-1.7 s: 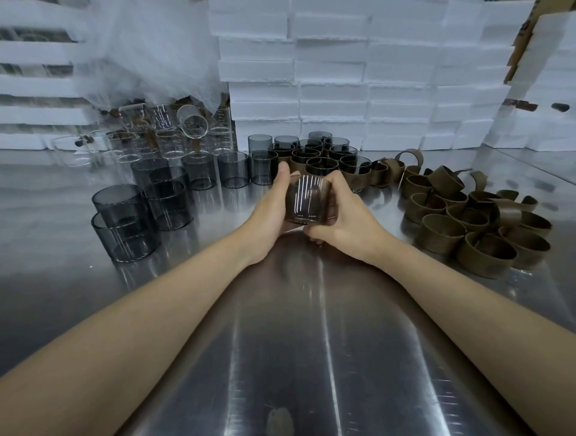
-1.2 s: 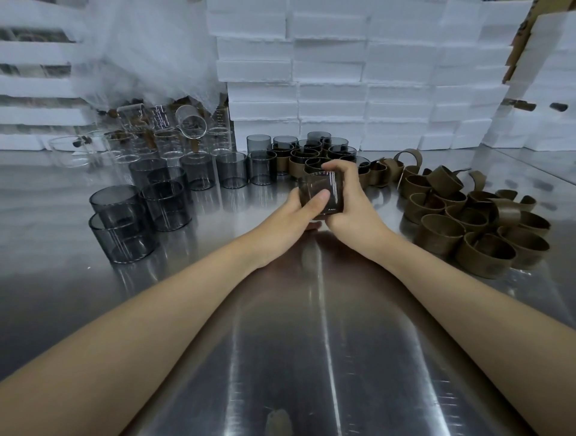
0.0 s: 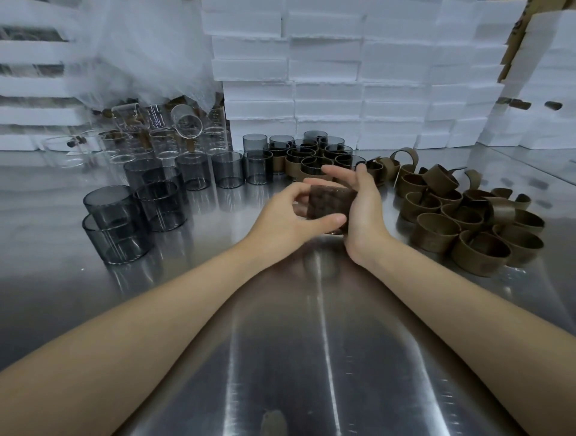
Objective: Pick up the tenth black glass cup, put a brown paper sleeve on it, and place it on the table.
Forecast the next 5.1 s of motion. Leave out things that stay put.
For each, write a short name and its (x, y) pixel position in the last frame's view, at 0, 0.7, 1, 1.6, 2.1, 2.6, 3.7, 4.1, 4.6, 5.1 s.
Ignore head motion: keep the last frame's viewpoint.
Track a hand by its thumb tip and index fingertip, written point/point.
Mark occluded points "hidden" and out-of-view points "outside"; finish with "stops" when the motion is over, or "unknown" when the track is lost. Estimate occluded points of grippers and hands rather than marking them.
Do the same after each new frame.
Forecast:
black glass cup: (329, 208) (314, 181) (310, 190) (308, 189) (290, 184) (284, 187) (297, 193) (309, 197) (301, 191) (302, 193)
brown paper sleeve: (420, 206) (420, 206) (420, 206) (420, 206) (420, 206) hidden (347, 181) (330, 182) (308, 180) (302, 187)
left hand: (342, 217)/(328, 192) (316, 184)/(307, 150) (314, 188)/(302, 148) (327, 199)/(288, 161) (302, 181)/(277, 157) (291, 178)/(279, 168) (295, 189)/(289, 169) (314, 178)/(312, 167) (302, 187)/(302, 169) (301, 202)/(299, 168)
right hand: (360, 165)/(323, 168) (302, 200)/(316, 169) (297, 211)/(308, 197) (311, 215)/(310, 183) (351, 207)/(359, 190) (342, 196)/(328, 180) (363, 169)/(356, 164) (352, 175)/(328, 158) (316, 187)/(305, 149) (317, 182)/(316, 152)

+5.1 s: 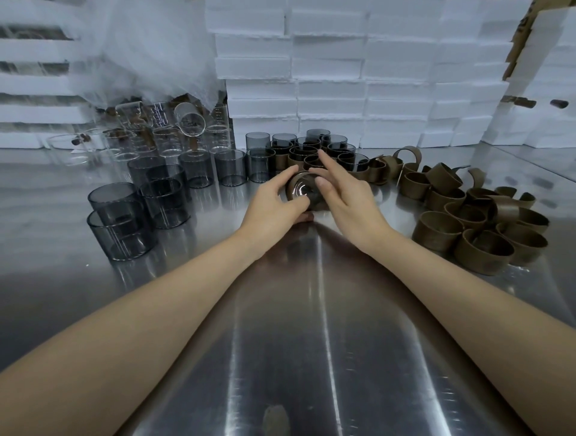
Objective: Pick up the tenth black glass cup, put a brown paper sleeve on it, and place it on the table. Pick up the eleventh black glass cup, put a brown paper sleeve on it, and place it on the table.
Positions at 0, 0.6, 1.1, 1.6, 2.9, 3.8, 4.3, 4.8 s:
black glass cup: (304, 191) (309, 194) (318, 182) (318, 181) (314, 182) (312, 189) (344, 191) (341, 183)
brown paper sleeve: (304, 184) (308, 188) (318, 177) (318, 180) (314, 185) (312, 193) (343, 193) (340, 187)
black glass cup: (167, 203) (167, 203) (167, 203) (167, 203) (167, 203) (167, 203) (167, 203) (231, 196)
left hand: (303, 200)/(301, 166) (302, 201)/(310, 172) (307, 167)/(314, 178) (298, 156)/(314, 179) (311, 215)/(305, 164) (302, 215)/(303, 171) (247, 197)/(228, 172) (269, 203)/(271, 181)
right hand: (319, 180)/(318, 150) (328, 178)/(311, 170) (335, 167)/(314, 171) (339, 155)/(310, 167) (329, 195)/(313, 169) (307, 210)/(322, 161) (332, 199)/(348, 184) (348, 190)/(362, 169)

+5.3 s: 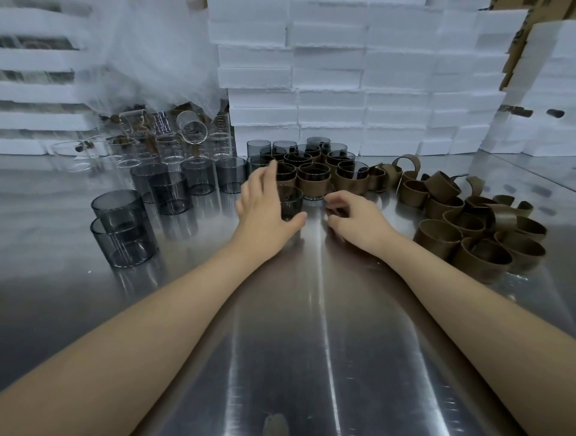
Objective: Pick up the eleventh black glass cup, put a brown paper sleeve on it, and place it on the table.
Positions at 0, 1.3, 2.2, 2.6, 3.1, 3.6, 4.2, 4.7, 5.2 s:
black glass cup: (287, 203) (305, 208) (314, 206) (317, 203) (309, 203) (313, 200) (313, 203) (313, 202) (304, 208)
left hand: (305, 209)/(274, 158) (328, 217)/(311, 191) (293, 188)/(315, 182) (307, 211)/(312, 174) (329, 221)/(312, 181) (332, 218)/(311, 163) (305, 185)/(312, 172) (298, 178)/(315, 179) (326, 201)/(312, 189)
right hand: (329, 217)/(324, 196) (296, 234)/(287, 189) (307, 233)/(302, 185) (313, 229)/(309, 187) (300, 231)/(297, 196) (324, 172)/(301, 206) (320, 178)/(303, 211) (320, 183)/(300, 212) (314, 185)/(295, 212)

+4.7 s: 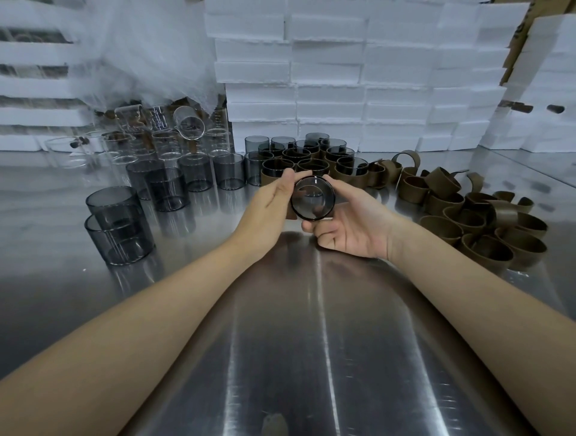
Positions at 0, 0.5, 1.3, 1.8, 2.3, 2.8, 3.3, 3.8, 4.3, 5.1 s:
black glass cup: (312, 198) (303, 204) (306, 195) (336, 192) (308, 196) (307, 193) (307, 195) (298, 184) (323, 204) (332, 191)
left hand: (297, 174)/(315, 174) (325, 197)/(311, 185) (303, 181)/(309, 178) (326, 205)/(336, 177) (324, 205)/(309, 153) (323, 190)/(331, 187) (329, 189)/(327, 191) (327, 192)/(288, 171) (335, 196)/(330, 187) (332, 199)/(326, 161)
right hand: (319, 178)/(299, 209) (313, 181)/(294, 208) (307, 191)/(301, 204) (316, 206)/(329, 194) (297, 226)/(312, 201) (316, 226)/(311, 185) (320, 217)/(302, 190) (331, 172)/(303, 173) (342, 163)/(302, 178) (313, 200)/(319, 196)

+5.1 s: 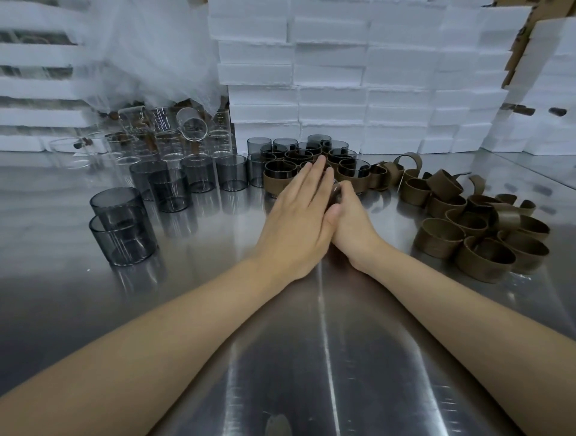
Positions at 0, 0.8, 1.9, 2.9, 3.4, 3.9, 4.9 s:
black glass cup: (335, 193) (306, 202) (283, 191) (303, 196) (316, 198) (318, 203) (315, 194)
brown paper sleeve: (439, 237) (439, 237) (326, 204) (332, 186) (320, 188) (322, 199) (315, 187)
left hand: (335, 201)/(328, 163) (329, 202)/(313, 190) (302, 182)/(271, 179) (308, 191)/(304, 175) (325, 199)/(328, 180) (320, 212)/(325, 176) (306, 200)/(318, 186)
right hand: (316, 202)/(321, 198) (327, 216)/(311, 165) (329, 211)/(337, 204) (343, 178)/(355, 168) (333, 191)/(345, 194) (330, 190)/(331, 186) (331, 178)/(318, 185)

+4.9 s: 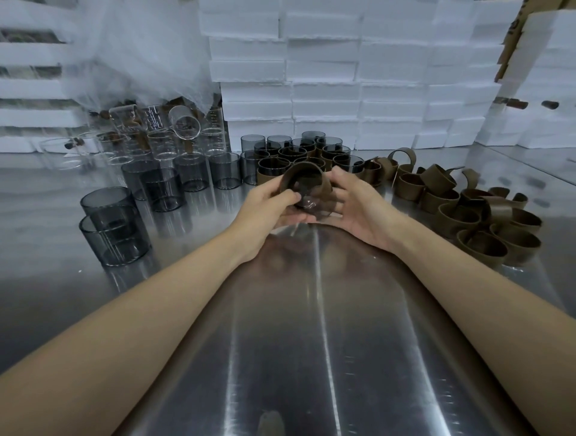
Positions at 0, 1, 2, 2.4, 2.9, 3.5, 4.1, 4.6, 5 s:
black glass cup: (309, 191) (309, 182) (305, 180) (308, 187) (311, 192) (314, 191) (313, 192) (307, 202) (309, 204)
brown paper sleeve: (306, 183) (309, 186) (305, 182) (308, 190) (311, 194) (314, 193) (313, 194) (307, 208) (308, 210)
left hand: (299, 197)/(311, 183) (287, 161)/(304, 177) (302, 215)/(295, 163) (301, 214)/(300, 166) (284, 210)/(296, 164) (289, 211)/(304, 173) (287, 209)/(302, 170) (286, 216)/(305, 181) (286, 212)/(303, 180)
right hand: (323, 174)/(311, 182) (332, 159)/(307, 169) (321, 177)/(303, 167) (330, 173)/(307, 173) (324, 176)/(308, 172) (328, 175)/(310, 173) (344, 167)/(312, 174) (300, 207)/(310, 176) (299, 210)/(312, 179)

